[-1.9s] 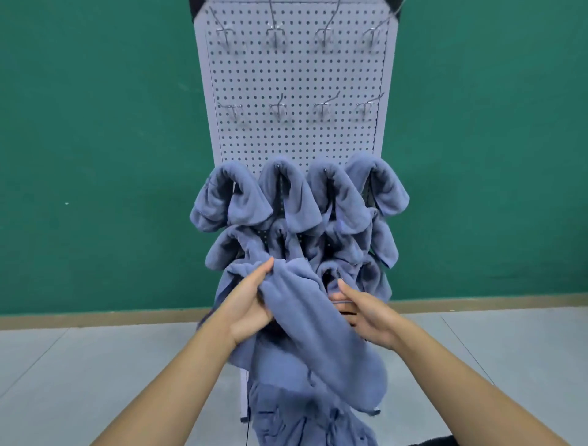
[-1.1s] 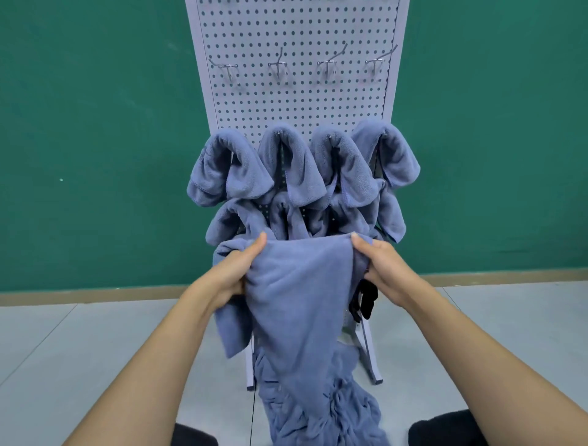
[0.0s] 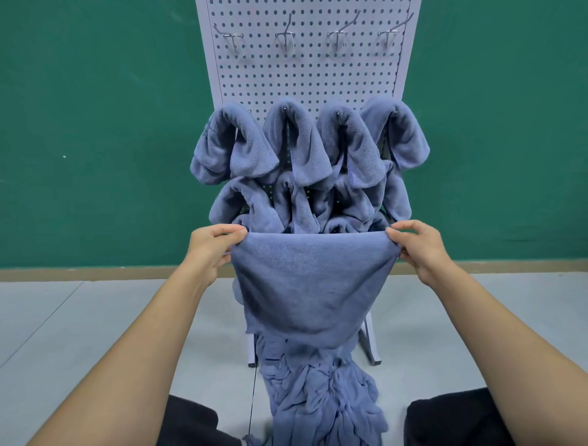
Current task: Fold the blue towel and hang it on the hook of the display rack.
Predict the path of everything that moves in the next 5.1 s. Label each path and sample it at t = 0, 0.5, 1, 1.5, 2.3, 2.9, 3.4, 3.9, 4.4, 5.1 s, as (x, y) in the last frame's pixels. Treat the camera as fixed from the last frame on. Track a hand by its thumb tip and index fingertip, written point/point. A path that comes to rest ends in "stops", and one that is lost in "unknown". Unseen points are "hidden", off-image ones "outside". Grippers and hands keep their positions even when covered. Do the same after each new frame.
blue towel: (311, 283) (309, 288) (303, 273) (312, 287) (304, 283) (309, 288) (310, 294) (323, 293) (330, 209) (330, 173)
left hand: (247, 233)/(245, 229) (247, 257)/(251, 236) (226, 230)/(227, 236) (299, 231)/(305, 231) (284, 234)/(295, 239) (294, 247)/(291, 255) (309, 249)/(307, 239) (292, 238)/(292, 222) (352, 244)/(321, 215) (322, 168)/(332, 171)
right hand: (386, 230)/(391, 228) (392, 256)/(376, 251) (383, 223)/(382, 227) (308, 229)/(313, 231) (314, 256)/(318, 253) (321, 249)/(333, 252) (315, 245)/(304, 245) (330, 240)/(334, 235) (330, 172)/(344, 175) (336, 185)/(339, 150)

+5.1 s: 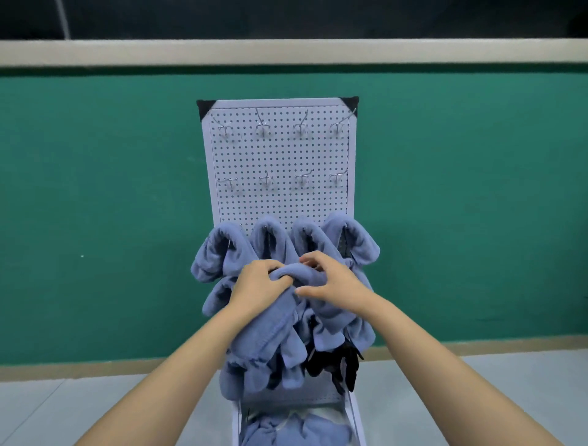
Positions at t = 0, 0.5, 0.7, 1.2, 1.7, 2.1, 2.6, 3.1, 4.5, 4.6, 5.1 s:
blue towel: (287, 285) (333, 212) (347, 161) (348, 167) (344, 187) stops
blue towel: hidden hidden hidden hidden hidden hidden outside outside (290, 379) (285, 363) (276, 345)
left hand: (285, 278)/(292, 279) (318, 221)/(314, 216) (327, 170)/(331, 166) (327, 172)/(332, 167) (335, 207)/(323, 186) (296, 318)/(293, 318) outside outside (296, 367)/(300, 364) (284, 333)/(295, 335) (257, 297)/(267, 295)
right hand: (294, 291)/(298, 264) (363, 207)/(345, 198) (378, 160)/(365, 150) (366, 167)/(363, 161) (356, 197)/(361, 178) (337, 323)/(339, 314) outside outside (306, 299)/(304, 294) (306, 303)/(311, 292) (291, 329)/(283, 345)

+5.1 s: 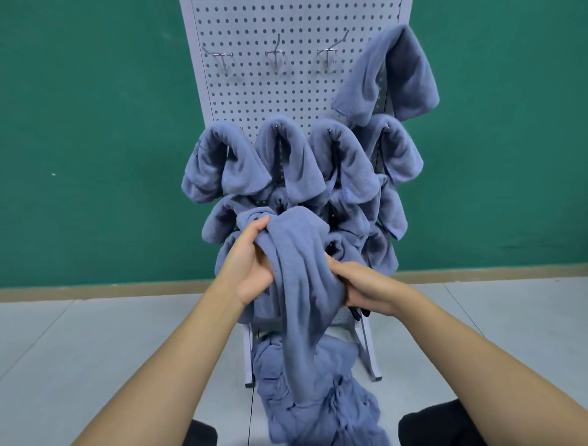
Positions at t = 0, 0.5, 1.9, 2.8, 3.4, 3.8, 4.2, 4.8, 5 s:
blue towel: (300, 280) (319, 307) (314, 320) (303, 303) (297, 326) (298, 323) (311, 305) (335, 307) (325, 317)
left hand: (270, 219)/(285, 217) (268, 253)/(271, 258) (241, 257)/(247, 254) (224, 260)/(227, 264) (255, 250)/(255, 256) (311, 250)/(307, 250) (307, 254)/(316, 251) (318, 262)/(311, 260) (311, 262)/(302, 268)
right hand: (314, 259)/(303, 277) (379, 230)/(371, 236) (383, 248)/(392, 255) (388, 257)/(381, 257) (336, 248)/(345, 254) (316, 252)/(303, 256) (321, 285)/(323, 252) (333, 252)/(338, 254) (330, 262)/(344, 268)

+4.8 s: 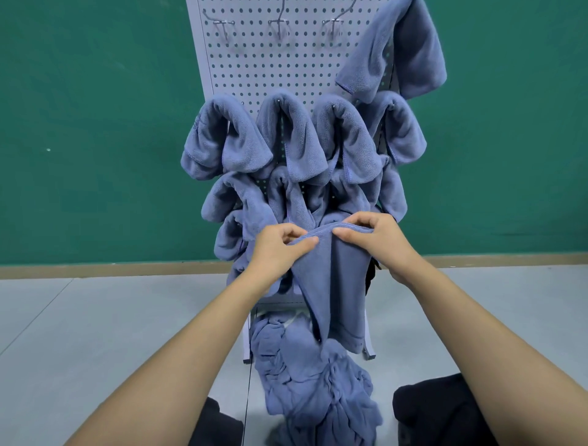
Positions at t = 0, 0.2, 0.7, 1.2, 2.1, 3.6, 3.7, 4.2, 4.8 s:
blue towel: (334, 280) (324, 291) (308, 290) (334, 287) (326, 211) outside outside (345, 23) (344, 43)
left hand: (318, 239)/(312, 237) (312, 240)/(303, 246) (322, 237)/(316, 222) (307, 225)/(300, 212) (298, 226)/(302, 225) outside outside (322, 24)/(331, 4) (319, 79)/(304, 63)
right hand: (333, 229)/(338, 232) (331, 239)/(344, 246) (326, 226)/(316, 230) (337, 233)/(339, 221) (388, 161)/(386, 178) outside outside (371, 24)/(368, 28) (366, 87)/(378, 60)

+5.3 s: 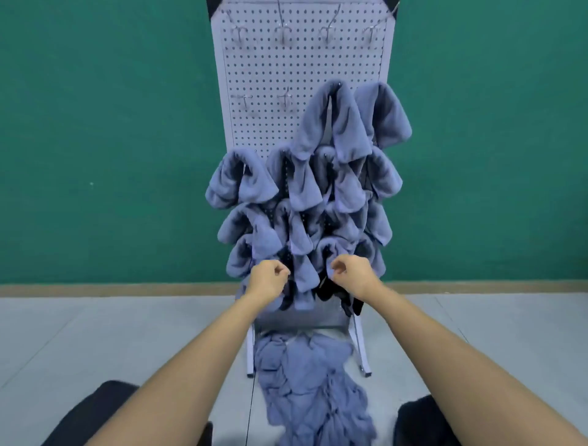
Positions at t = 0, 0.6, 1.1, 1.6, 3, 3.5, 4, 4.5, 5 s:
blue towel: (308, 363) (308, 363) (300, 363) (304, 350) (293, 291) (304, 330) (296, 284) (295, 300) (300, 294)
left hand: (282, 271)/(286, 279) (277, 366)/(285, 371) (286, 377)/(286, 374) (290, 334)/(293, 340) (306, 260)/(313, 260) (322, 296)/(321, 297) (283, 232)/(304, 240) (260, 238)/(262, 242) (250, 253)/(256, 253)
right hand: (336, 274)/(336, 272) (328, 352)/(323, 352) (311, 363)/(313, 362) (313, 342)/(310, 344) (307, 278)/(301, 268) (313, 256)/(307, 251) (326, 237)/(324, 258) (348, 235)/(345, 238) (363, 235)/(365, 244)

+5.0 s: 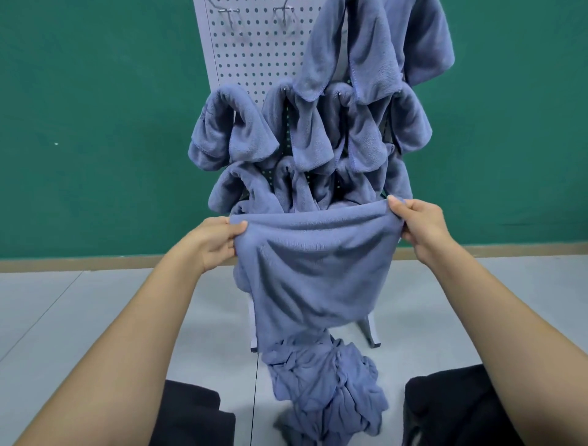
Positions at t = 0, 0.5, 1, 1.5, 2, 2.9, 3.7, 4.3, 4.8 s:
blue towel: (311, 269) (308, 285) (310, 272) (296, 248) (304, 282) (317, 276) (322, 292) (302, 267) (355, 255)
left hand: (248, 222)/(254, 222) (241, 221)/(247, 223) (245, 238)/(247, 216) (209, 193)/(224, 197) (280, 211)/(280, 217) (294, 211)/(303, 217) (302, 214)/(305, 230) (302, 228)/(304, 201) (310, 240)/(306, 226)
right hand: (388, 197)/(391, 208) (377, 227)/(369, 223) (379, 227)/(377, 210) (383, 196)/(381, 199) (318, 211)/(324, 212) (323, 233)/(339, 238) (318, 224)/(334, 231) (315, 241)/(312, 219) (344, 197)/(352, 191)

